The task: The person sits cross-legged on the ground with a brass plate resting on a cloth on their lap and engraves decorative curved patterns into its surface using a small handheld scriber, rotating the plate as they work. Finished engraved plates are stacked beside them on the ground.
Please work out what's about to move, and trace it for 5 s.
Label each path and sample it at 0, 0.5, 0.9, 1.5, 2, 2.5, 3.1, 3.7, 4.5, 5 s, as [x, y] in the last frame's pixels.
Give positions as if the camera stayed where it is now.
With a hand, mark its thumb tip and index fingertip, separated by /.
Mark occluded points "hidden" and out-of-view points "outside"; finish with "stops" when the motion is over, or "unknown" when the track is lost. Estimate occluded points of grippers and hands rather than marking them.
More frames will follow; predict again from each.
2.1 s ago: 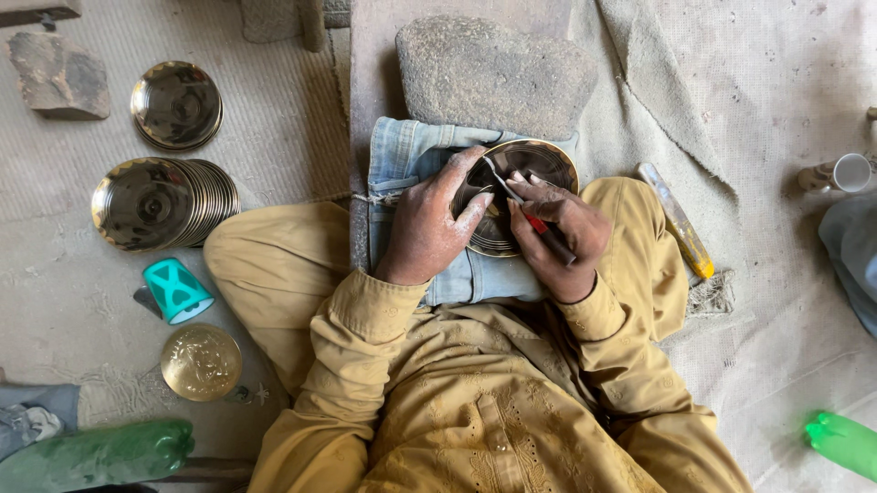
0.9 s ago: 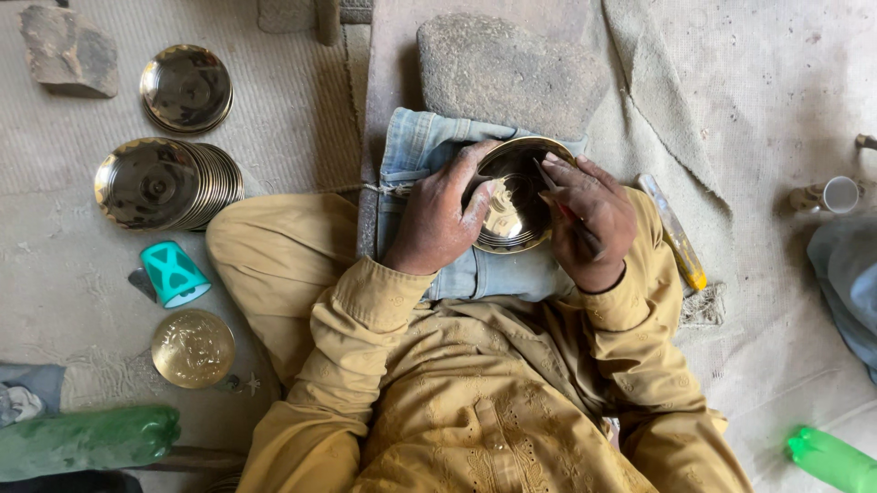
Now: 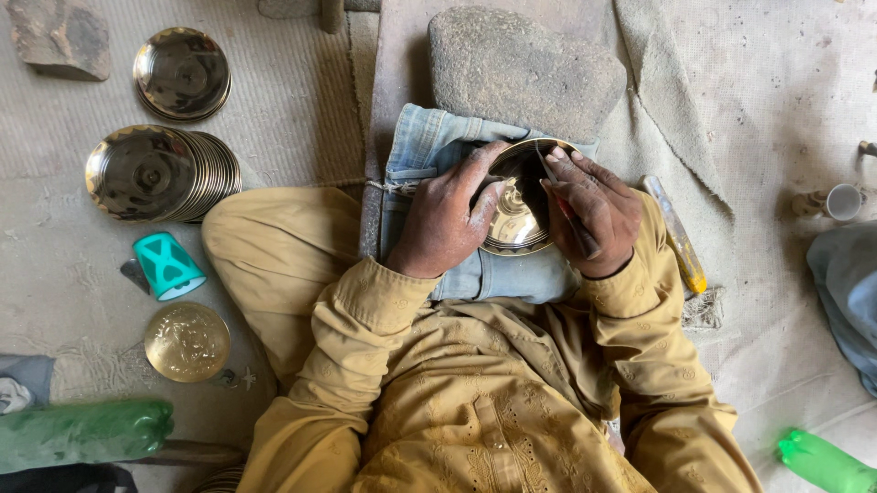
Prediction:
red-handled metal scriber: [565, 205] [565, 205] [569, 203] [566, 203] [570, 204] [572, 209] [573, 215] [586, 229] [584, 175] [593, 212]
left hand: [503, 185]/[504, 141] [500, 187]/[503, 141] [502, 185]/[502, 139] [500, 188]/[499, 143] [501, 185]/[501, 143] [500, 186]/[501, 145] [501, 185]/[502, 144] [496, 175]/[497, 135] [497, 177]/[491, 162] [498, 179]/[490, 158]
right hand: [545, 179]/[561, 183] [546, 178]/[564, 178] [543, 177]/[567, 180] [549, 180]/[567, 178] [552, 184]/[568, 181] [556, 193]/[574, 188] [556, 197]/[574, 195] [571, 204]/[586, 209] [546, 182]/[562, 174] [575, 206]/[593, 204]

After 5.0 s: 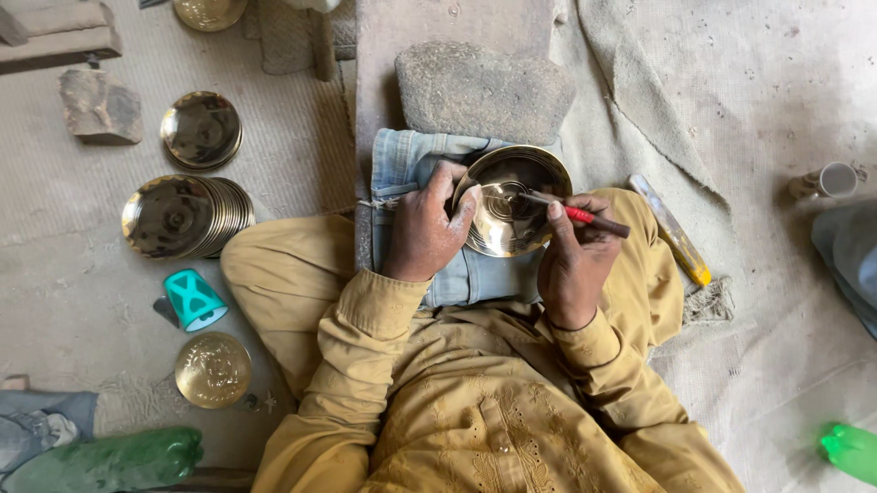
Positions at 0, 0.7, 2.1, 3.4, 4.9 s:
red-handled metal scriber: [573, 212] [561, 223] [533, 210] [528, 217] [524, 225]
right hand: [555, 208]/[572, 205] [544, 208]/[559, 211] [516, 193]/[535, 204] [511, 205]/[525, 209] [505, 217]/[520, 215]

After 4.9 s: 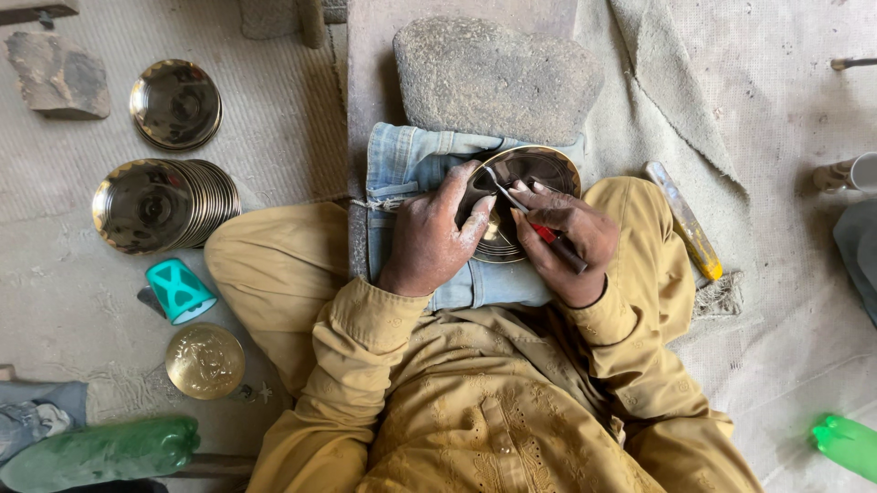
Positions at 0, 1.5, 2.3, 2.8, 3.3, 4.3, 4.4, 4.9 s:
red-handled metal scriber: [537, 226] [553, 205] [555, 208] [557, 212] [560, 211] [562, 210] [573, 217] [556, 209]
right hand: [516, 215]/[533, 215] [532, 187]/[541, 186] [529, 197]/[544, 190] [533, 190]/[561, 194] [538, 184]/[560, 191] [543, 187]/[564, 190] [550, 188]/[575, 198] [532, 186]/[556, 193]

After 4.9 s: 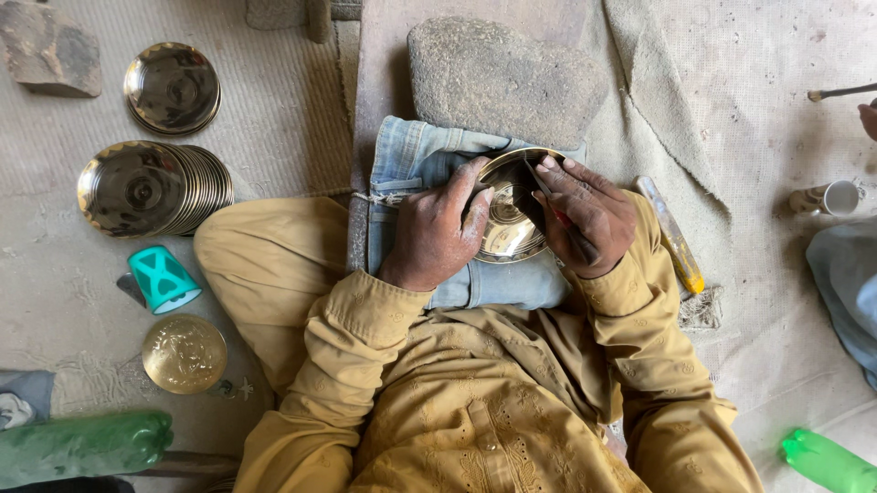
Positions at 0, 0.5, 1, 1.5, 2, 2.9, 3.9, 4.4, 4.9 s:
red-handled metal scriber: [559, 214] [562, 214] [564, 213] [564, 216] [565, 224] [607, 238] [546, 205] [543, 212] [549, 216]
left hand: [489, 191]/[486, 157] [488, 192]/[483, 160] [488, 192]/[483, 160] [488, 192]/[482, 161] [488, 192]/[483, 162] [469, 169]/[473, 146] [494, 180]/[485, 148] [499, 200]/[485, 154] [500, 204]/[487, 158]
right hand: [536, 191]/[560, 198] [538, 189]/[565, 193] [547, 190]/[564, 194] [551, 195]/[567, 200] [552, 201]/[568, 206] [589, 220]/[594, 224] [526, 183]/[549, 193] [524, 192]/[545, 201] [529, 195]/[551, 202]

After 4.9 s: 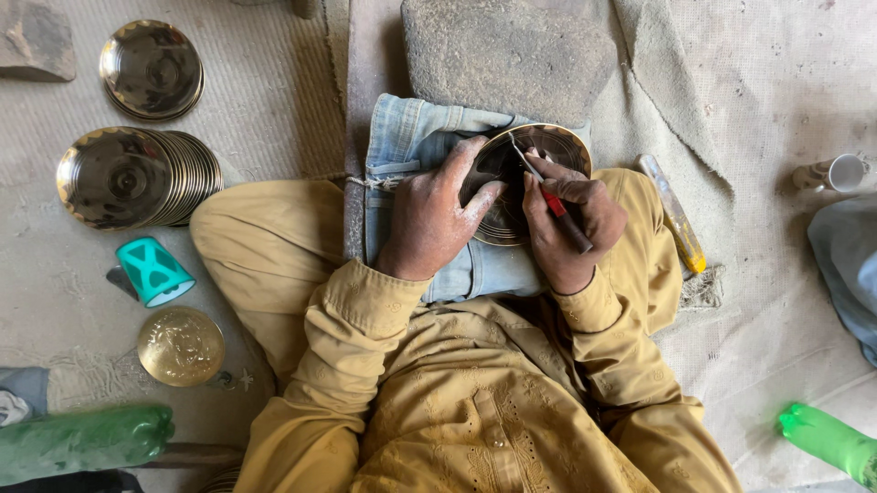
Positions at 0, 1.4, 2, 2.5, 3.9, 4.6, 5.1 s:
red-handled metal scriber: [551, 197] [544, 203] [542, 204] [589, 191] [566, 188] stops
left hand: [499, 185]/[485, 137] [497, 180]/[481, 131] [495, 180]/[478, 131] [492, 150]/[488, 117] [492, 157]/[492, 127] stops
right hand: [530, 175]/[552, 183] [523, 187]/[542, 196] [521, 195]/[535, 198] [562, 179]/[581, 174] [542, 166]/[561, 164] [542, 167]/[562, 168] [547, 175]/[566, 174]

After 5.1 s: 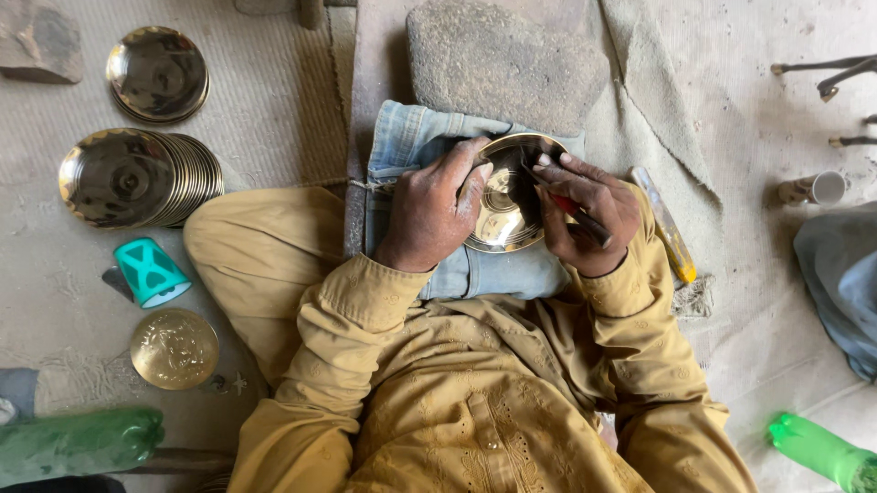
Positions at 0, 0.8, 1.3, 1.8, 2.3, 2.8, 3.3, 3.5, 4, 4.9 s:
red-handled metal scriber: [560, 201] [561, 206] [593, 199] [546, 232] [550, 230] [547, 230] [545, 233] [544, 234] [540, 245] [529, 256]
right hand: [542, 184]/[559, 183] [544, 184]/[560, 190] [566, 190]/[586, 189] [534, 215]/[548, 221] [534, 215]/[552, 217] [531, 214]/[552, 217] [529, 217]/[548, 221] [527, 220]/[546, 224] [525, 230]/[541, 232] [508, 239]/[519, 240]

